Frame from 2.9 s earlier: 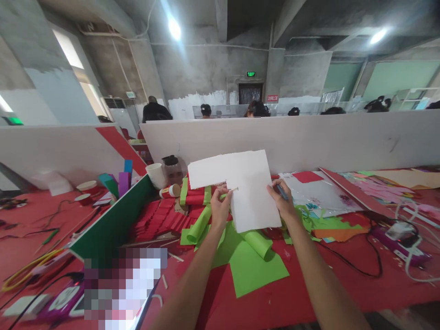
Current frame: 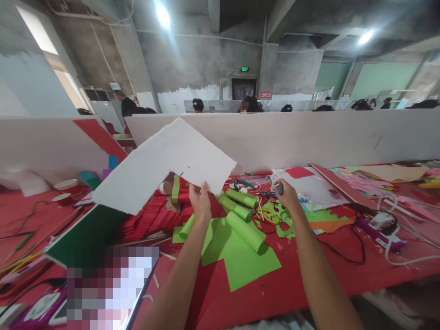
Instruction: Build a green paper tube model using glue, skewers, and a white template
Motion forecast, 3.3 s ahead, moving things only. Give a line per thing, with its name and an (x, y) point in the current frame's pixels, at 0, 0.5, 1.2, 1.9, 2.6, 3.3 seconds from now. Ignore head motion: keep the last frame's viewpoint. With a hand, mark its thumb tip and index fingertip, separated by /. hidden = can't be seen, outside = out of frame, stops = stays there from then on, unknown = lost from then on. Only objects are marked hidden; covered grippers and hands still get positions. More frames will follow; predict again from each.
white L-shaped foam board: (175, 156) (166, 160) (194, 149) (182, 142) (183, 145) (183, 146)
blue-gray marker pen: (280, 188) (288, 185) (298, 179) (296, 184) (293, 204) (323, 189)
green paper scrap with cut-out holes: (276, 215) (276, 215) (276, 215) (276, 215) (293, 219) (309, 193)
left hand: (205, 181)/(200, 177) (200, 181)/(192, 176) (205, 180)/(202, 178) (215, 182)/(201, 175) stops
right hand: (275, 188)/(274, 186) (283, 178)/(277, 181) (288, 176)/(286, 180) (293, 184)/(287, 180) (290, 211)/(285, 203) (314, 188)/(319, 182)

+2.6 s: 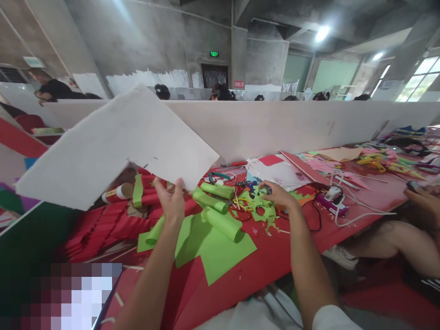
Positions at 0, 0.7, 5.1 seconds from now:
white L-shaped foam board: (134, 138) (134, 139) (149, 143)
blue-gray marker pen: (265, 191) (289, 173) hidden
green paper scrap with cut-out holes: (261, 205) (275, 178) hidden
right hand: (263, 197)/(259, 190) (282, 174)/(286, 167) (240, 170)/(238, 168)

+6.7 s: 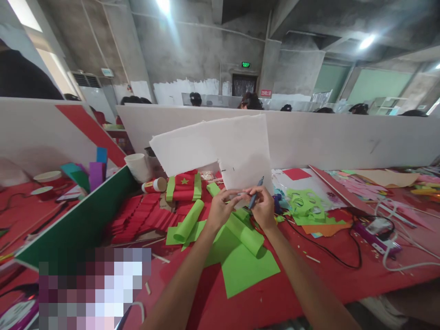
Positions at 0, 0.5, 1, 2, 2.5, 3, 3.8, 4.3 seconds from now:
white L-shaped foam board: (227, 148) (223, 150) (227, 152) (209, 140) (205, 150) (207, 152) stops
blue-gray marker pen: (255, 194) (265, 195) (262, 195) (271, 194) hidden hidden hidden hidden
left hand: (242, 197)/(243, 195) (240, 194)/(239, 193) (242, 197)/(241, 195) (230, 189)/(230, 185) (223, 187)/(201, 170) (222, 187)/(213, 181) stops
right hand: (245, 197)/(251, 194) (264, 188)/(255, 192) (256, 190)/(257, 196) (274, 187)/(267, 193) (269, 214)/(267, 216) (257, 218)/(255, 217) (260, 223)/(258, 212) (264, 221)/(260, 211)

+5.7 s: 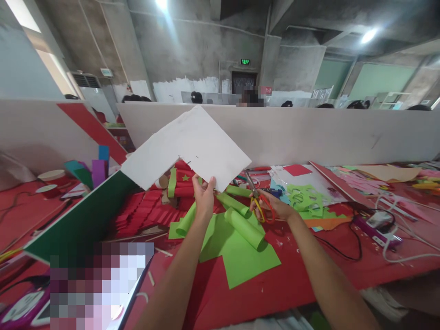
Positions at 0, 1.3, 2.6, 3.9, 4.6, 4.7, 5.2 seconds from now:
white L-shaped foam board: (196, 145) (194, 143) (233, 156) (228, 160) (240, 162) (238, 162) (236, 160)
blue-gray marker pen: hidden hidden hidden hidden (270, 187) (266, 179) (251, 175)
yellow-handled scissors: (256, 202) (274, 207) (277, 222) (277, 222) (277, 222) (277, 222) hidden
red-handled scissors: (265, 207) (283, 216) (272, 236) stops
left hand: (216, 176)/(206, 174) (215, 176)/(204, 171) (231, 192)/(226, 184) (226, 188)/(222, 182) (234, 191)/(231, 180) (233, 190)/(230, 179) (228, 186)/(227, 177)
right hand: (259, 203)/(249, 196) (268, 216)/(266, 211) (266, 207)/(264, 205) (272, 197)/(273, 198) (262, 184)/(254, 175) (255, 179)/(247, 174) (245, 176)/(242, 175)

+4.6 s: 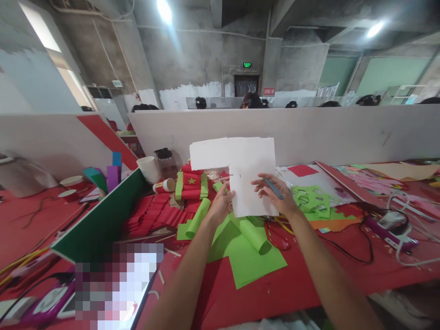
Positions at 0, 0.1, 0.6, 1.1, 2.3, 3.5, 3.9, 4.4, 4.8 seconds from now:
blue-gray marker pen: (274, 189) (269, 180) (254, 177) (252, 180) (253, 182) stops
right hand: (265, 186)/(257, 177) (259, 181)/(251, 176) (248, 178)/(245, 177) (248, 181)/(245, 178) (248, 182)/(246, 182) (248, 183)/(246, 183) (248, 183)/(246, 182) (247, 185)/(245, 185) (247, 186)/(244, 187)

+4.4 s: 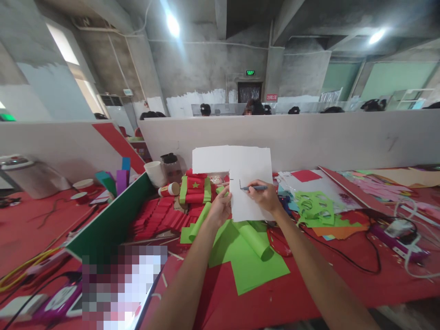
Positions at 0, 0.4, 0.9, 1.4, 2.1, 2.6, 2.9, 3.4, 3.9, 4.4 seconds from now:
white L-shaped foam board: (242, 171) (241, 172) (240, 171) (239, 171) (237, 170) (235, 170) (234, 170) (233, 170) (231, 168) (229, 167)
blue-gray marker pen: (254, 188) (254, 189) (253, 190) (252, 191) (251, 191) (251, 193) (250, 196) stops
left hand: (235, 194)/(235, 185) (234, 194)/(233, 184) (232, 193)/(232, 184) (232, 193)/(230, 183) (230, 193)/(229, 183) (229, 193)/(228, 183) (229, 191)/(228, 183) (228, 191)/(227, 183) stops
right hand: (249, 189)/(248, 190) (249, 190)/(246, 191) (248, 192)/(246, 193) (248, 193)/(246, 194) (247, 193)/(245, 194) (246, 195)/(244, 197) (247, 198)/(245, 201) (247, 199)/(244, 200) (246, 204)/(244, 207) (246, 201)/(245, 203)

